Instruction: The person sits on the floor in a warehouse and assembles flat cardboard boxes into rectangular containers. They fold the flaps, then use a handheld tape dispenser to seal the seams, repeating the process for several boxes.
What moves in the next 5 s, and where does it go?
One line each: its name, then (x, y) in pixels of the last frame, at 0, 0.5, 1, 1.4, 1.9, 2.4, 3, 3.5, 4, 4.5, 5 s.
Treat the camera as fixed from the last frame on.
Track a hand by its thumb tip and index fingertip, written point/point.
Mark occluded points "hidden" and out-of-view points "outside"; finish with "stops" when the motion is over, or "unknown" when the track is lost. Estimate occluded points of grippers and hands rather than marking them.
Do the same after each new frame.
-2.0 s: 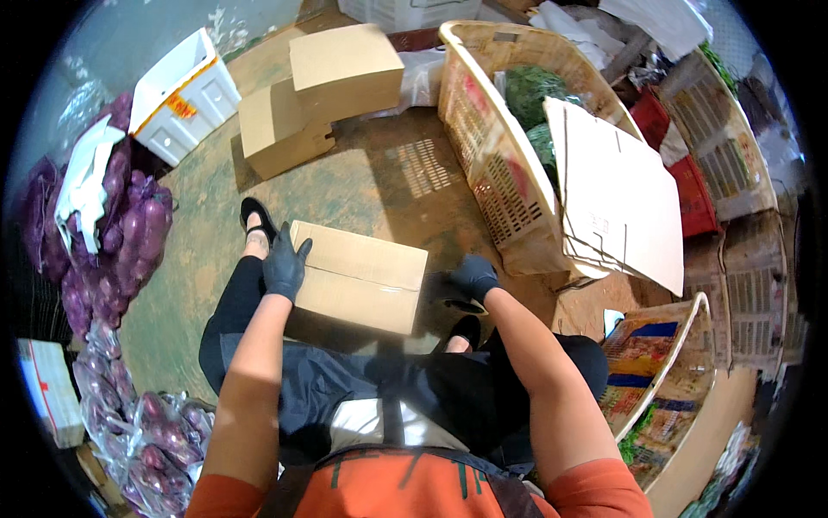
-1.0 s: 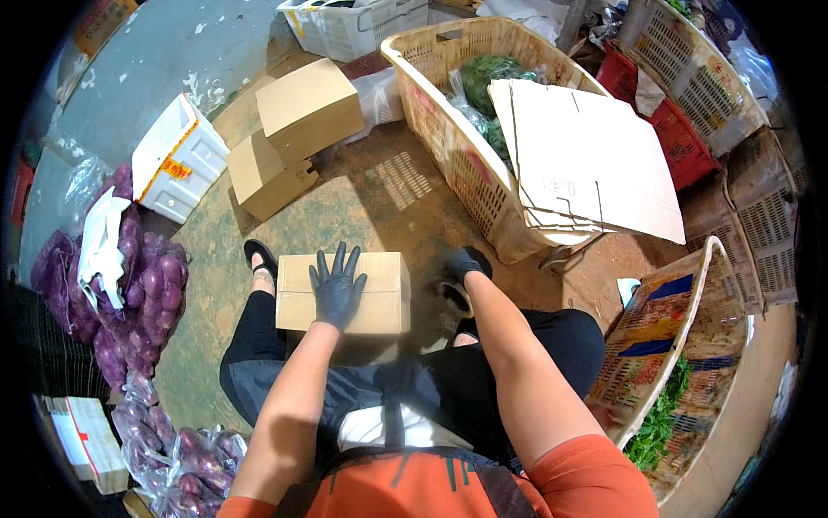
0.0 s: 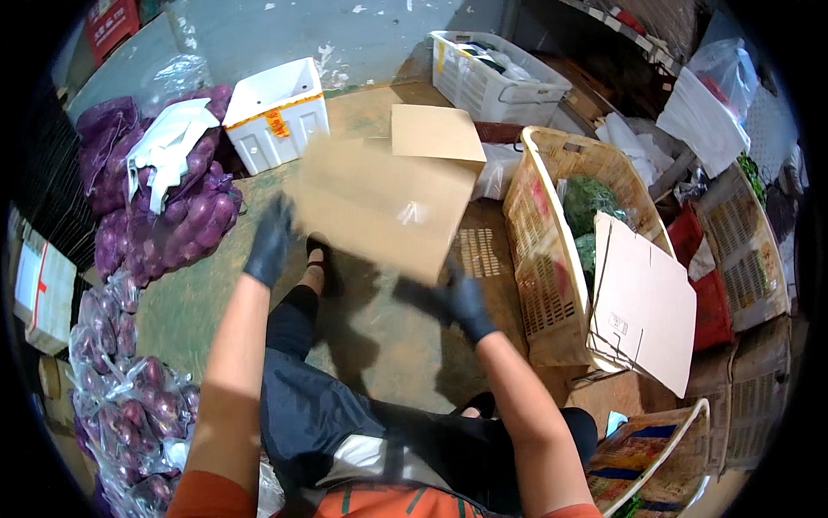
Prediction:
brown cardboard box: (382, 207) (368, 103) stops
brown cardboard box: (643, 300) (643, 300) (638, 293) (560, 190) (451, 299) (469, 315) (464, 331) (439, 342) (442, 345) (417, 318) (418, 317)
black handheld tape dispenser: (424, 298) (628, 304) (680, 331) (700, 339) (648, 322) stops
left hand: (291, 200)/(291, 192) (542, 313)/(545, 295) (599, 351)/(597, 346) (461, 227)/(467, 215) (401, 348)/(395, 351) (462, 349)/(439, 310) (410, 332)/(426, 303) (370, 293)/(379, 290) (386, 349)/(377, 331) (376, 317)/(372, 291) (393, 376)/(391, 346)
right hand: (435, 285)/(443, 264) (654, 323)/(668, 310) (702, 359)/(705, 347) (697, 349)/(708, 352) (575, 304)/(589, 293) (464, 326)/(467, 318) (504, 341)/(523, 325) (518, 341)/(527, 329) (499, 341)/(501, 344) (445, 344)/(447, 346) (457, 331)/(464, 328)

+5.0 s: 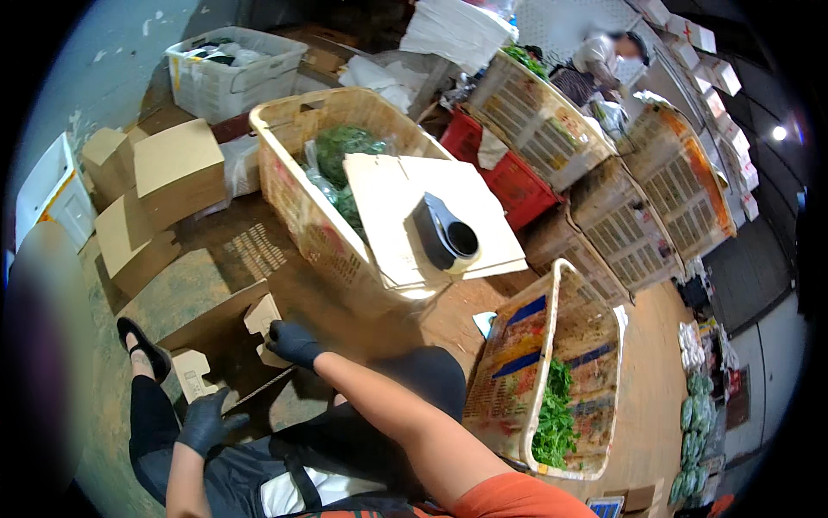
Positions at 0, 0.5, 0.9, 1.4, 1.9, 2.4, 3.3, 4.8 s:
brown cardboard box: (226, 352) (224, 352) (226, 356) (231, 353) (235, 358) (237, 361) (239, 356) (210, 384)
black handheld tape dispenser: (445, 234) (445, 234) (445, 234) (445, 234) (445, 234) (445, 234) (312, 266) (256, 338)
left hand: (242, 419)/(223, 393) (240, 381)/(236, 360) (260, 393)/(240, 365) (207, 362)/(178, 335) (193, 362)/(175, 348) (192, 361)/(175, 345) (202, 348)/(186, 334) (170, 364)/(172, 367)
right hand: (269, 342)/(274, 334) (276, 323)/(280, 293) (256, 314)/(245, 286) (270, 345)/(262, 322) (272, 324)/(289, 304) (288, 283)/(301, 246) (336, 244)/(328, 258) (261, 327)/(272, 330)

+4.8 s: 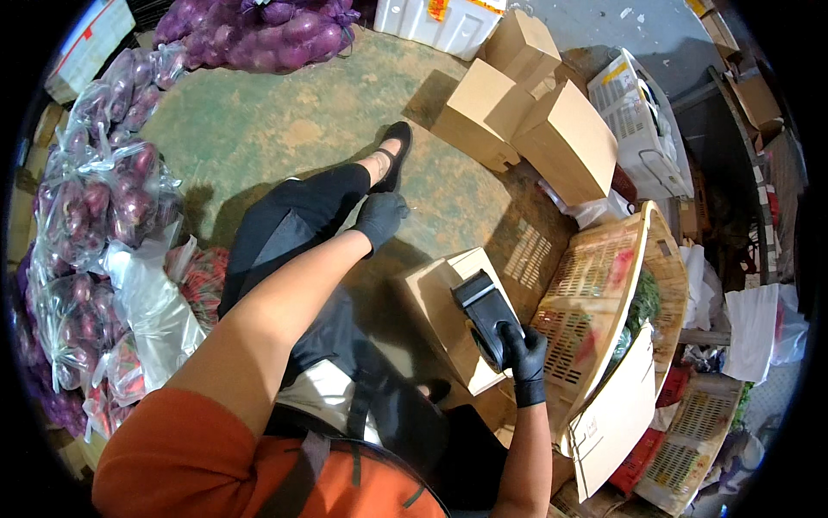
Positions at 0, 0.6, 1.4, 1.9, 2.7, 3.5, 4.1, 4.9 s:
black handheld tape dispenser: (488, 319) (496, 324) (495, 323) (519, 329) (526, 338) (503, 327) stops
left hand: (405, 212)/(402, 213) (428, 207)/(422, 209) (429, 210)/(421, 211) (465, 223)/(462, 211) (464, 264)/(476, 233) (453, 244)/(457, 222) (427, 226)/(420, 231) (431, 199)/(424, 204)
right hand: (507, 326)/(504, 334) (518, 332)/(512, 337) (518, 332)/(510, 336) (543, 342)/(533, 344) (561, 348)/(548, 333) (526, 342)/(520, 344) stops

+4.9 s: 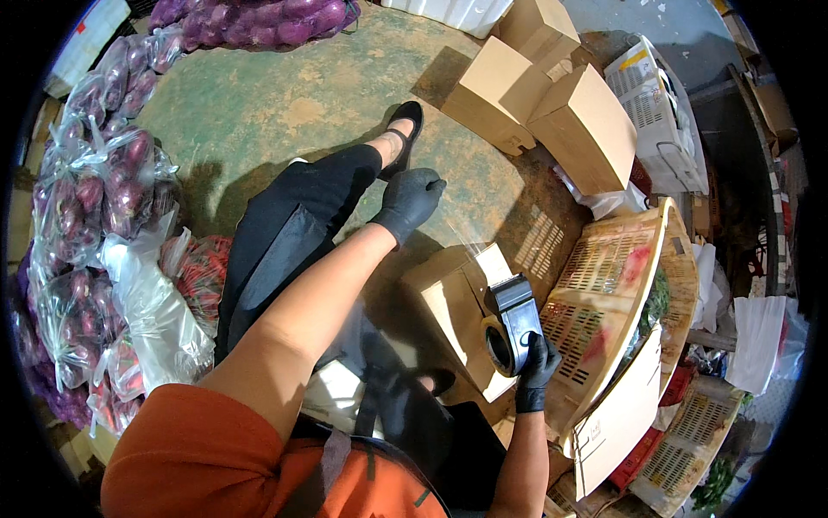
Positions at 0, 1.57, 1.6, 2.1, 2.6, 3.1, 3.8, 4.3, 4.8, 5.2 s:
brown cardboard box: (463, 315) (469, 317) (470, 317) (471, 318) (474, 318) (480, 320) (487, 319) (485, 303) (476, 302) (473, 300)
black handheld tape dispenser: (512, 324) (507, 322) (508, 322) (506, 324) (504, 326) (498, 322) (524, 385) (510, 372) (524, 420) (506, 420)
left hand: (441, 185)/(434, 190) (448, 251)/(451, 252) (453, 258)/(458, 259) (449, 301)/(449, 267) (451, 300)/(461, 257) (451, 301)/(470, 255) (443, 312)/(484, 270) (463, 299)/(511, 258) (464, 308)/(507, 268) (460, 301)/(507, 267)
right hand: (537, 337)/(527, 343) (536, 335)/(525, 344) (535, 334)/(524, 343) (531, 333)/(521, 341) (529, 333)/(520, 338) (522, 317)/(522, 326) (544, 388)/(540, 393) (529, 370)/(521, 379) (537, 433)/(532, 435) (512, 429)/(514, 431)

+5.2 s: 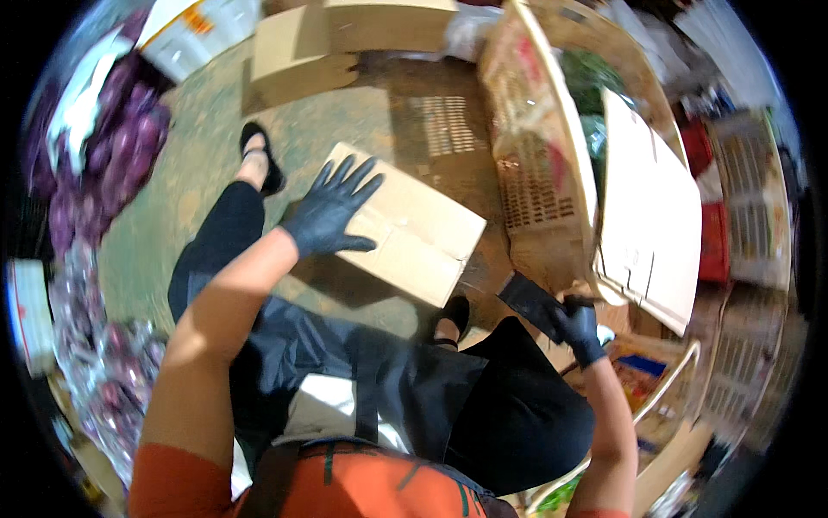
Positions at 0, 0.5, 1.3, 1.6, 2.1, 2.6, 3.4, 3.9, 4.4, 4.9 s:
brown cardboard box: (399, 225) (331, 219) (354, 262) outside outside stops
brown cardboard box: (649, 214) (649, 214) (649, 214) (649, 214) (649, 214) (649, 212) (407, 74) (394, 202) (384, 215) (392, 221)
black handheld tape dispenser: (534, 306) (477, 265) (485, 293) (455, 76) (672, 280) (711, 337) (650, 246) (658, 259) stops
left hand: (369, 239)/(379, 176) (325, 162)/(316, 166) (287, 215)/(314, 238) (126, 61)/(163, 50) (533, 234)/(539, 197) (593, 267)/(602, 254) (199, 225)/(198, 213) (353, 311)/(345, 292) (369, 266)/(375, 213) (372, 246)/(388, 231)
right hand: (552, 307)/(558, 307) (480, 260)/(493, 256) (439, 294)/(442, 280) (447, 68)/(495, 16) (704, 312)/(704, 286) (714, 382)/(720, 366) (645, 245)/(673, 239) (374, 217)/(388, 203) (378, 241)/(399, 213) (376, 231)/(405, 205)

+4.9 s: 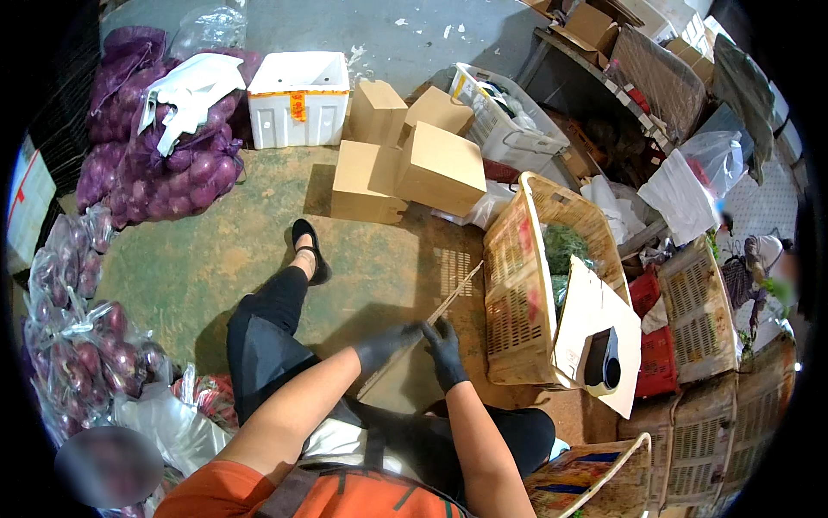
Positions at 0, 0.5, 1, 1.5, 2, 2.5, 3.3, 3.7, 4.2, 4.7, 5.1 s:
brown cardboard box: (424, 326) (430, 329) (428, 305) (395, 305) (400, 307) (399, 303) (397, 299) (390, 299) (389, 300) (387, 303) (394, 301)
left hand: (421, 333)/(425, 330) (415, 330)/(417, 322) (359, 254)/(364, 252) (348, 257)/(336, 240) (385, 311)/(359, 305) (388, 334)/(362, 324) (390, 309)/(391, 302) (388, 359)/(387, 324) (385, 331)/(386, 304) (354, 287)/(349, 264) (349, 285)/(344, 262)
right hand: (425, 324)/(438, 317) (433, 335)/(447, 323) (493, 338)/(502, 326) (452, 343)/(458, 341) (434, 347)/(443, 342) (438, 343)/(449, 333) (440, 332)/(456, 320) (437, 286)/(448, 253) (412, 328)/(415, 305) (444, 312)/(455, 301) (530, 304)/(549, 296)

